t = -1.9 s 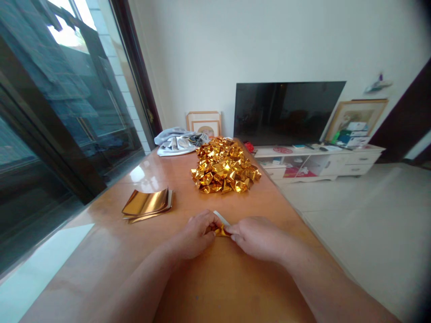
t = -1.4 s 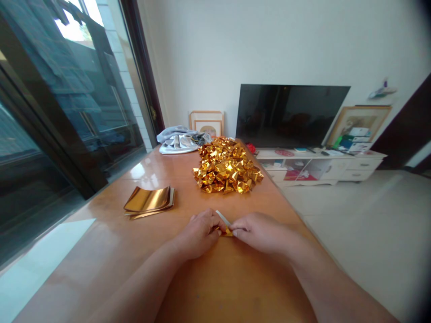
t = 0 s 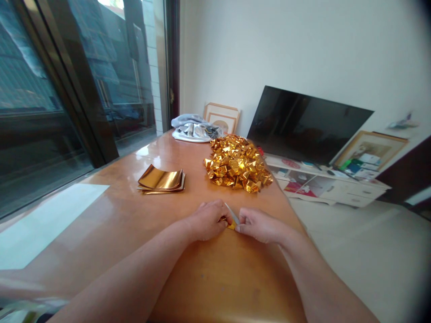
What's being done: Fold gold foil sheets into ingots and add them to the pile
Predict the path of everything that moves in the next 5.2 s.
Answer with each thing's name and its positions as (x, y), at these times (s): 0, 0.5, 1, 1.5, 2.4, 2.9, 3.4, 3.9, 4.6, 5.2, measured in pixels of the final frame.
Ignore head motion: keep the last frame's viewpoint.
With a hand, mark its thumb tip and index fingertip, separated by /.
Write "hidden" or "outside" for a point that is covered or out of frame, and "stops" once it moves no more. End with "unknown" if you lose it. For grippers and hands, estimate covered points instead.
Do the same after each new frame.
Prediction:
folded gold foil sheet: (232, 222) (234, 223) (234, 222) (235, 221) (229, 222) (226, 219) (227, 218) (226, 217) (226, 216) (224, 213)
left hand: (225, 222)/(232, 225) (225, 222)/(230, 225) (225, 222)/(230, 225) (225, 221)/(230, 225) (223, 221)/(227, 220) (219, 213)/(224, 213) (221, 214)/(229, 218) (222, 212)/(225, 216) (230, 209)/(223, 203) (229, 206)/(219, 205)
right hand: (239, 230)/(243, 228) (245, 231)/(245, 229) (244, 227)/(244, 227) (241, 223)/(243, 225) (238, 228)/(237, 228) (236, 221)/(237, 228) (237, 222)/(233, 223) (234, 220)/(235, 218) (234, 220)/(233, 215) (226, 223)/(227, 211)

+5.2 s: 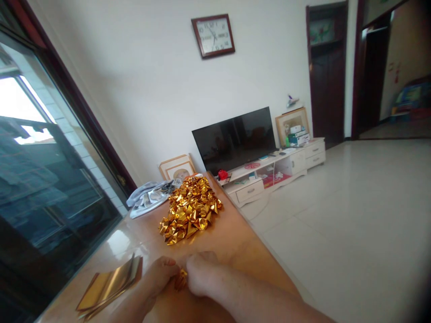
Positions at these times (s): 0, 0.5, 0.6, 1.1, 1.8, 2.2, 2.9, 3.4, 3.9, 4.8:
folded gold foil sheet: (181, 279) (180, 278) (180, 278) (181, 280) (179, 279) (174, 252) (172, 260) (171, 268) stops
left hand: (184, 267)/(175, 272) (184, 273)/(183, 264) (185, 275)/(184, 268) (184, 273)/(180, 271) (180, 276)/(176, 272) (166, 253)/(163, 259) (164, 260)/(164, 268) (170, 264)/(174, 270) (169, 265)/(174, 271) (167, 266)/(172, 274)
right hand: (181, 291)/(185, 273) (185, 288)/(185, 275) (184, 290)/(185, 274) (182, 291)/(185, 277) (182, 286)/(186, 275) (177, 262)/(181, 253) (177, 249)/(181, 255) (174, 257)/(180, 262) (175, 257)/(183, 261) (175, 254)/(181, 262)

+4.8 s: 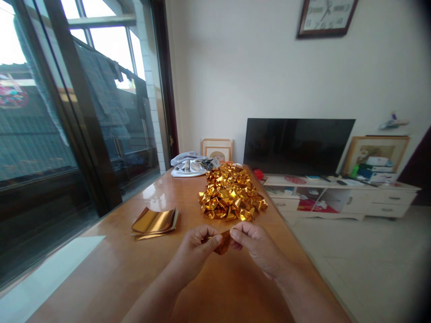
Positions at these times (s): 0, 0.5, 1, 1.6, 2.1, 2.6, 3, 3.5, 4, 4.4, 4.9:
folded gold foil sheet: (224, 242) (224, 246) (223, 249) (225, 250) (223, 252) (226, 245) (227, 246) (225, 239) stops
left hand: (223, 238)/(223, 247) (225, 241)/(225, 245) (225, 239)/(225, 249) (227, 241)/(226, 251) (228, 241)/(226, 251) (224, 239)/(223, 248) (228, 242)/(226, 243) (222, 234)/(223, 236) (220, 236)/(224, 236) (218, 235)/(221, 238) (216, 233)/(220, 237)

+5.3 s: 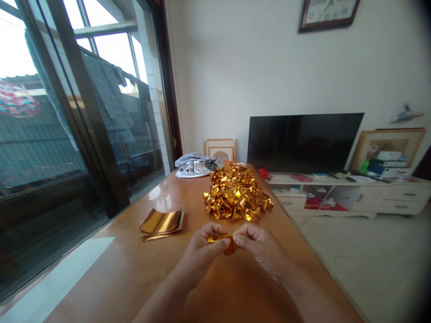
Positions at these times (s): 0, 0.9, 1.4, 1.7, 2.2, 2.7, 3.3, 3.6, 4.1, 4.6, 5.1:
left hand: (230, 240)/(227, 238) (224, 236)/(227, 240) (221, 234)/(224, 241) (219, 232)/(222, 242) (217, 228)/(222, 232) (218, 227)/(221, 241) (228, 236)/(228, 247) (227, 236)/(228, 245) (233, 245)/(233, 254) (230, 233)/(228, 246) (232, 236)/(230, 246)
right hand: (237, 237)/(235, 244) (240, 237)/(240, 242) (242, 235)/(242, 241) (243, 235)/(242, 240) (243, 232)/(244, 237) (242, 230)/(242, 237) (239, 235)/(240, 239) (241, 234)/(243, 239) (238, 243)/(238, 248) (236, 240)/(237, 244) (236, 244)/(241, 250)

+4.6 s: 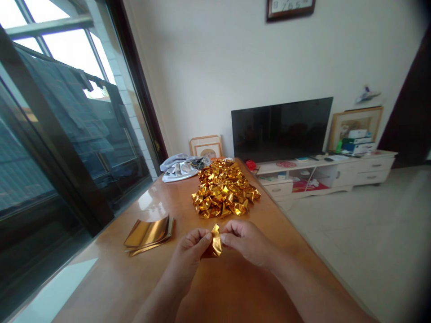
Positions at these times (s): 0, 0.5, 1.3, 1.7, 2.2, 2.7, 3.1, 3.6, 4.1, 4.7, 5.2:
folded gold foil sheet: (214, 243) (216, 248) (218, 251) (217, 249) (217, 252) (215, 245) (217, 243) (217, 243) (218, 243) (216, 245) (219, 248)
right hand: (223, 239)/(225, 242) (223, 243)/(229, 248) (226, 238)/(225, 240) (227, 233)/(225, 237) (225, 237)/(225, 241) (226, 236)/(225, 238) (225, 236)/(224, 238) (224, 237)/(223, 237) (223, 234)/(224, 241) (222, 237)/(222, 232) (221, 235)/(222, 237)

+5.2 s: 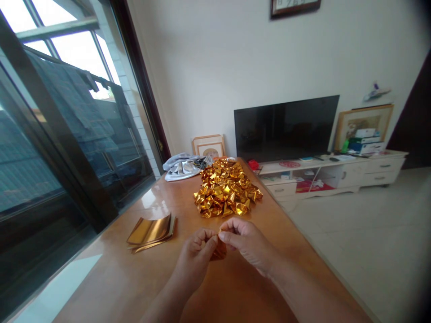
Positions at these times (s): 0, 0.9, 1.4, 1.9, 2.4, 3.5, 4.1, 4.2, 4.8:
left hand: (221, 237)/(221, 247) (219, 243)/(220, 252) (211, 234)/(211, 243) (213, 236)/(211, 245) (212, 236)/(215, 246) (215, 238)/(214, 241) (215, 235)/(215, 235) (215, 235)/(215, 234) (217, 235)/(215, 238)
right hand: (222, 235)/(223, 236) (225, 240)/(222, 240) (225, 234)/(228, 243) (224, 234)/(225, 241) (222, 240)/(225, 247) (220, 234)/(224, 242) (218, 237)/(220, 243) (218, 237)/(220, 244) (220, 238)/(223, 246)

